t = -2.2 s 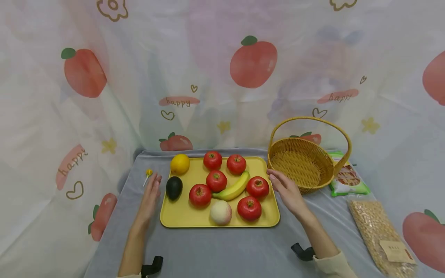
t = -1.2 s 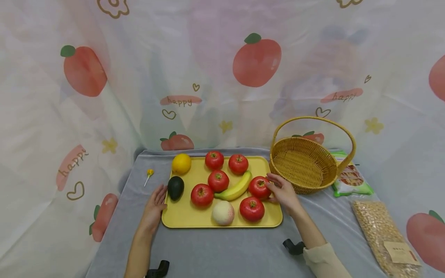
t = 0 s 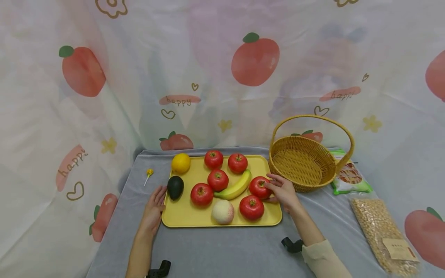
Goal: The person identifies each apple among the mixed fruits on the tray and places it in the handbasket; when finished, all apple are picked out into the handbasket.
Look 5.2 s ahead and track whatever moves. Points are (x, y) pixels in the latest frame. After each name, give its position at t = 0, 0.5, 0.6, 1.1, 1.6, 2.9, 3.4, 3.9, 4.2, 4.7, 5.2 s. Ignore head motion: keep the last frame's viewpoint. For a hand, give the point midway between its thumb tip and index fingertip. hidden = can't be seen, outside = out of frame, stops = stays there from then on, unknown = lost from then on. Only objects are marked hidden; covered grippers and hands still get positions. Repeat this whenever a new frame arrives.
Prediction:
red apple: (260, 188) (261, 186) (262, 184) (266, 177) (273, 170) (283, 154) (286, 149) (287, 149) (287, 147) (287, 151) (287, 151)
right hand: (273, 178) (274, 177) (275, 175) (279, 169) (287, 161) (297, 145) (299, 140) (312, 138) (311, 140) (306, 144) (305, 146)

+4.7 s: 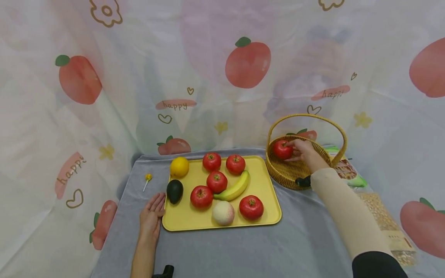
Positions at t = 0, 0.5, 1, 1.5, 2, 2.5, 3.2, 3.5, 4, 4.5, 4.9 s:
right hand: (300, 142) (300, 145) (301, 143) (302, 136) (298, 137) (290, 146) (274, 169) (268, 180) (262, 194) stops

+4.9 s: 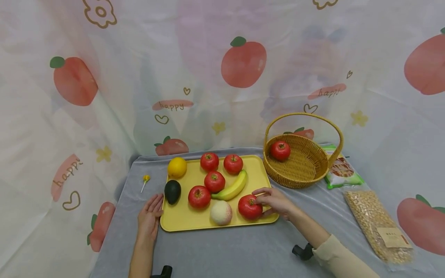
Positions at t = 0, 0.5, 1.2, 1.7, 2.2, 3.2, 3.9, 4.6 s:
red apple: (250, 207) (250, 203) (252, 197) (259, 185) (264, 177) (273, 159) (279, 152) (279, 153)
right hand: (261, 196) (261, 193) (264, 186) (271, 175) (275, 168) (285, 151) (291, 146) (289, 146)

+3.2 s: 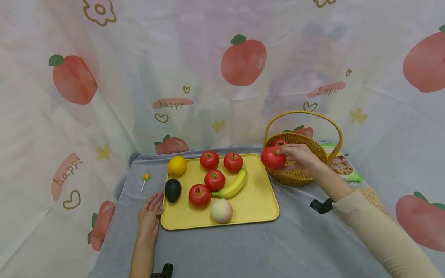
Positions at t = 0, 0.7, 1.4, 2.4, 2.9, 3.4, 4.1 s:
red apple: (273, 158) (279, 151) (278, 151) (275, 156) stops
right hand: (285, 150) (291, 144) (289, 145) (292, 149) (291, 148) (292, 144) (277, 143)

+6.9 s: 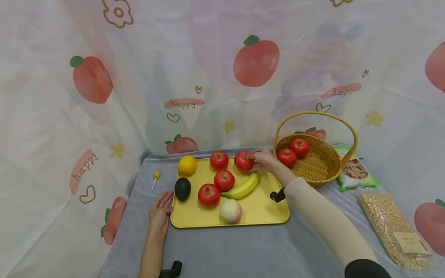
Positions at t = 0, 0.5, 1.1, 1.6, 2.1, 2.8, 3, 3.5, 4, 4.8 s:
red apple: (244, 161) (245, 159) (249, 157) (259, 156) (270, 156) (286, 154) (290, 156) (297, 164) (296, 167) (290, 165)
right hand: (255, 155) (257, 153) (261, 151) (270, 149) (282, 149) (298, 147) (302, 148) (307, 157) (305, 160) (301, 161)

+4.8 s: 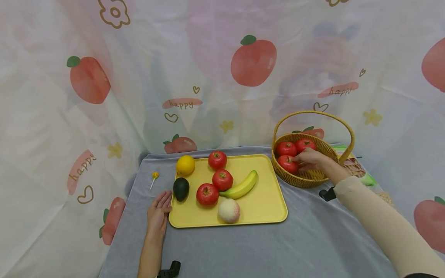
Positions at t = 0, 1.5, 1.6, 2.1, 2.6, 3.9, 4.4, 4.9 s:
right hand: (299, 160) (296, 149) (294, 150) (280, 153) (269, 156) (246, 161) (238, 165) (235, 169)

